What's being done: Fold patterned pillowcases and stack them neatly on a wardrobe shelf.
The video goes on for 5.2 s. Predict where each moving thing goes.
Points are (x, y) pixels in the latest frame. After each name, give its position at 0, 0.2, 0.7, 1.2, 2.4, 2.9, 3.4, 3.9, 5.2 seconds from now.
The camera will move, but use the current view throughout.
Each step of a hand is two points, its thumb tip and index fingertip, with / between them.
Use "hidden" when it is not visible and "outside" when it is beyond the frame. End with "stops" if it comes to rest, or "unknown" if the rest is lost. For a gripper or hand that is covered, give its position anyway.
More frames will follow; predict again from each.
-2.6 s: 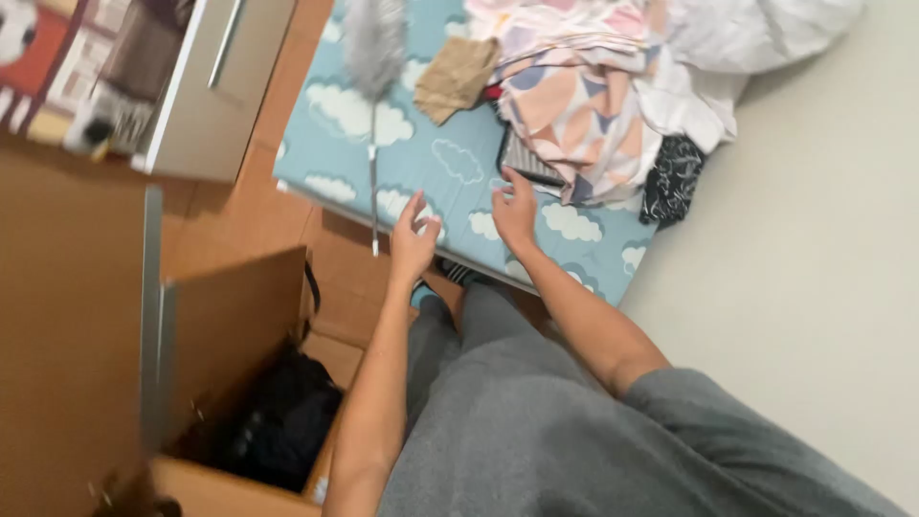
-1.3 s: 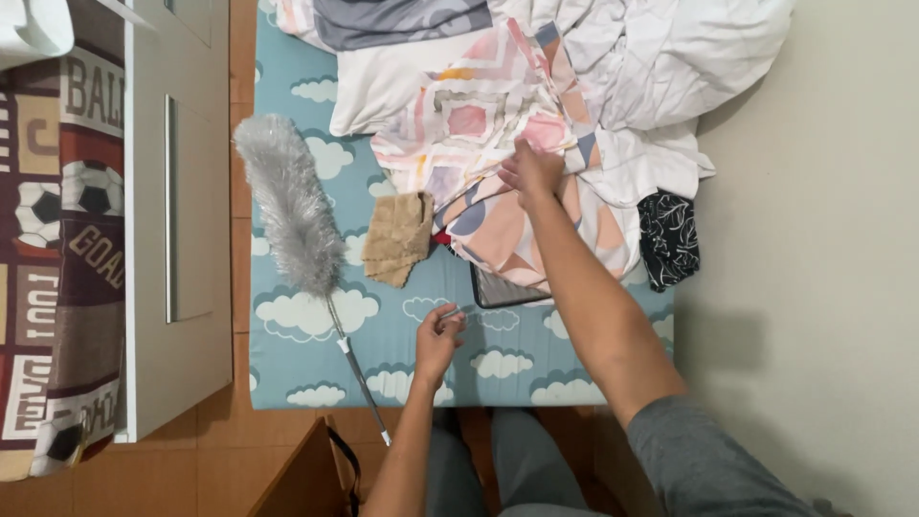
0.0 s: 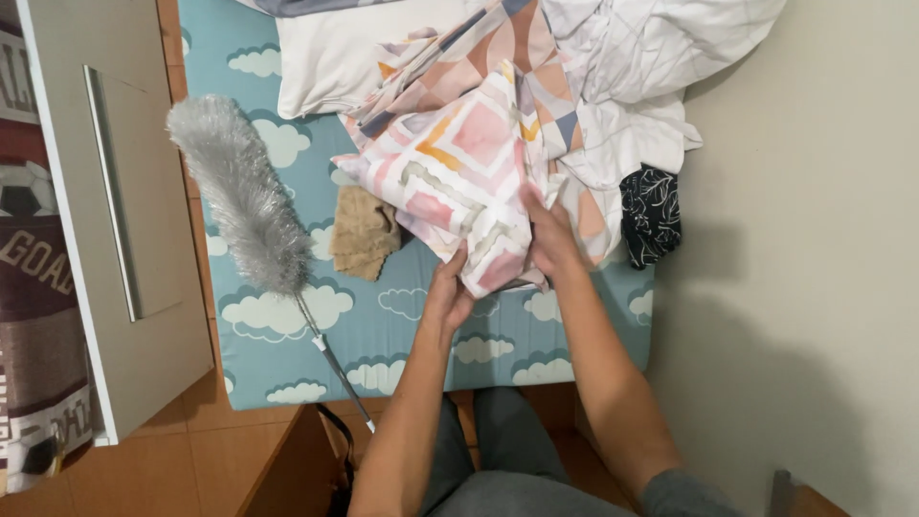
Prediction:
white pillowcase with pastel diamonds: (457, 175) (447, 170) (464, 245) outside outside outside outside outside outside
left hand: (462, 245)/(476, 235) (437, 235)/(457, 220) (429, 272)/(435, 261) (340, 468)/(348, 411) outside outside outside outside outside
right hand: (532, 188)/(515, 183) (499, 204)/(505, 185) (550, 237)/(548, 229) (526, 387)/(518, 324) outside outside outside outside outside

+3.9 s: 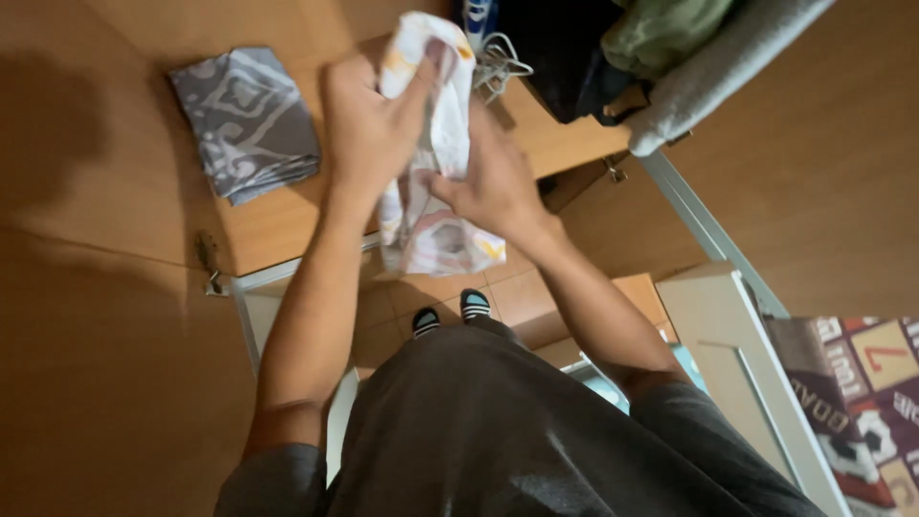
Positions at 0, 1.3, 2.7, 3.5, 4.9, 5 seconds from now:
white pillowcase with pastel diamonds: (434, 158) (435, 105) (390, 146) (380, 108) (392, 54) (386, 48)
left hand: (431, 59)/(426, 76) (291, 83)/(316, 77) (303, 141)/(297, 134) (191, 81)/(176, 51) (319, 168)/(310, 158) (331, 171)/(327, 162)
right hand: (423, 167)/(453, 83) (523, 35)/(482, 53) (453, 95)/(450, 74) outside outside outside

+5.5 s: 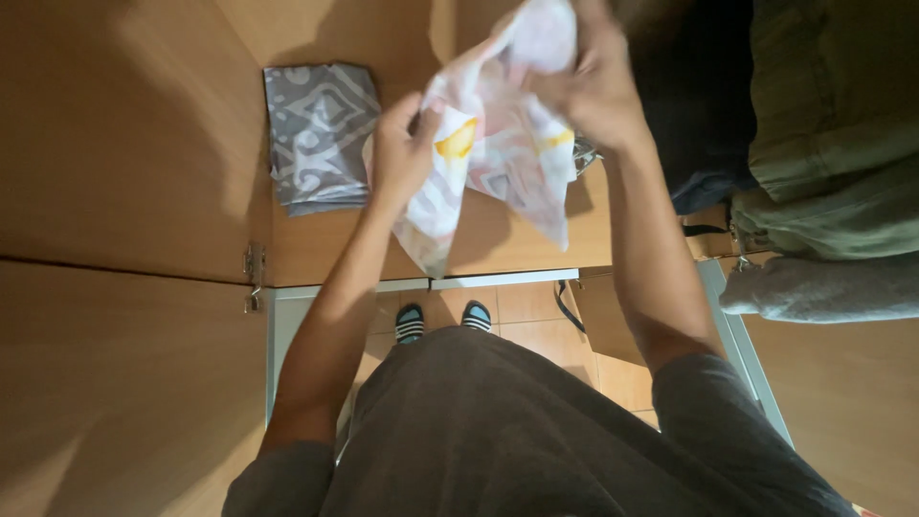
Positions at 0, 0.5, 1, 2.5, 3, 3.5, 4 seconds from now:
white pillowcase with pastel diamonds: (488, 136) (448, 121) (440, 131) (463, 131) (473, 143) (462, 162) (413, 178)
left hand: (441, 110)/(436, 112) (518, 146)/(489, 145) (388, 63)/(398, 33) (436, 97)/(434, 105) (473, 134)/(492, 88) (452, 149)/(464, 144) (344, 111)/(354, 99)
right hand: (513, 70)/outside (490, 62)/(481, 8) (492, 111)/(507, 96) (523, 78)/(520, 59) (509, 77)/(516, 45) (509, 119)/(526, 85) (507, 155)/(519, 132)

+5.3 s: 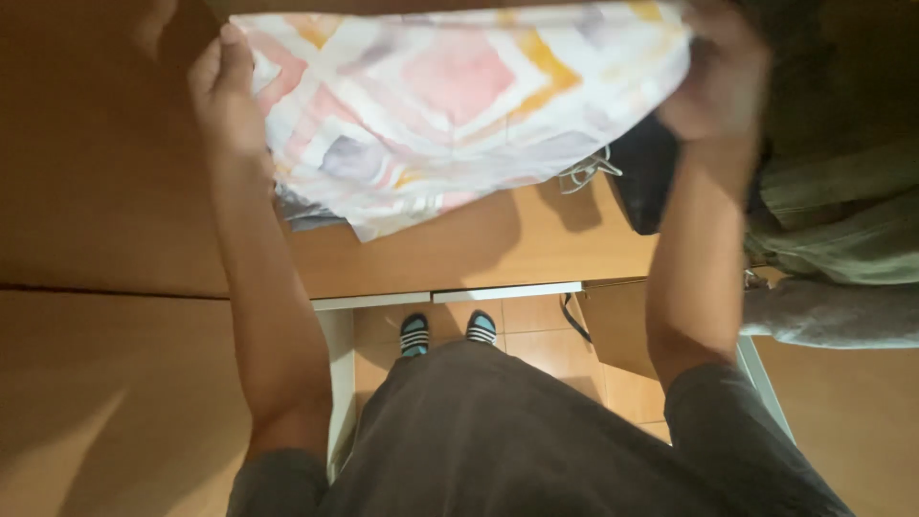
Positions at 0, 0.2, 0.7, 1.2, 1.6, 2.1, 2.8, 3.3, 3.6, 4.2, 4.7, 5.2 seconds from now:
white pillowcase with pastel diamonds: (452, 108) (448, 135) (454, 153) (455, 158) (453, 167) (462, 157) (471, 139) (459, 215) (470, 227) (463, 217) (464, 217) (442, 210)
left hand: (234, 27)/(277, 53) (276, 35)/(304, 44) (305, 75)/(329, 80) (331, 105)/(326, 99) (325, 123)/(318, 97) (336, 134)/(321, 123) (339, 88)/(341, 92) (372, 269)/(381, 262) (381, 215)/(383, 208) (383, 226)/(367, 220) (465, 258)/(455, 221) (397, 208)/(423, 208)
right hand: (687, 7)/outside (624, 26)/(606, 54) (611, 83)/(581, 76) (611, 69)/(588, 76) (592, 119)/(604, 61) (615, 93)/(621, 87) (652, 65)/(649, 44) (587, 256)/(579, 254) (579, 209)/(579, 204) (557, 195)/(565, 184) (523, 229)/(517, 226) (457, 237)/(467, 205)

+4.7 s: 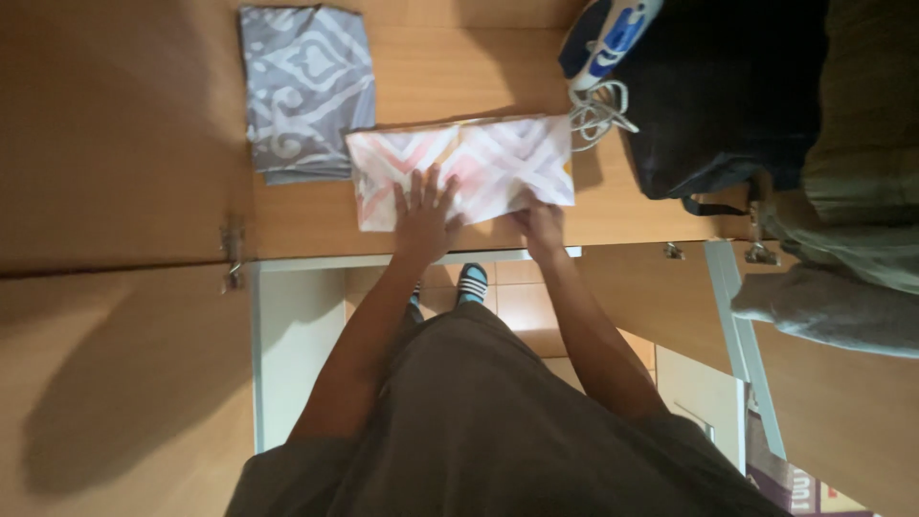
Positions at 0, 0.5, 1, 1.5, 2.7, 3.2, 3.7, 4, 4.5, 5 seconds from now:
white pillowcase with pastel diamonds: (462, 169) (439, 162) (429, 181) (451, 202) (308, 80) (305, 82) (308, 86) (308, 86) hidden hidden
left hand: (463, 216)/(453, 175) (388, 158)/(418, 158) (390, 191)/(372, 183) (419, 191)/(397, 158) (308, 132)/(279, 97) (315, 128)/(281, 95) (419, 173)/(415, 136) (545, 262)/(556, 240) (624, 481)/(647, 484) outside
right hand: (526, 187)/(520, 183) (454, 196)/(466, 161) (432, 244)/(425, 205) (472, 233)/(471, 252) (325, 143)/(336, 105) (320, 149)/(334, 97) (425, 188)/(447, 150) (558, 270)/(568, 246) outside outside

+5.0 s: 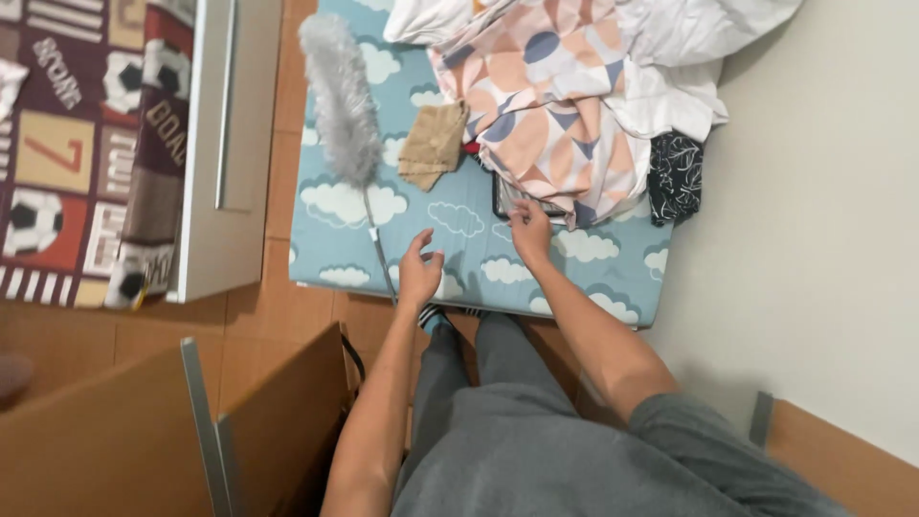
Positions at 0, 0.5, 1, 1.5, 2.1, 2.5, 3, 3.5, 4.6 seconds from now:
peach and blue geometric pillowcase: (531, 60) (531, 60) (537, 42) (539, 73) (541, 79) (553, 70) (499, 116) (358, 377) outside
left hand: (440, 252)/(429, 229) (453, 209)/(443, 185) (470, 206)/(467, 191) (542, 134)/(522, 123) (535, 165)/(535, 163) (509, 121)/(514, 133) (453, 164)/(466, 156) (302, 380)/(353, 376) outside
right hand: (513, 211)/(514, 201) (539, 145)/(543, 140) (547, 94)/(549, 95) (512, 177)/(511, 168) (581, 90)/(608, 70) (523, 155)/(523, 149) (480, 171)/(474, 134) (370, 290)/(334, 221) outside

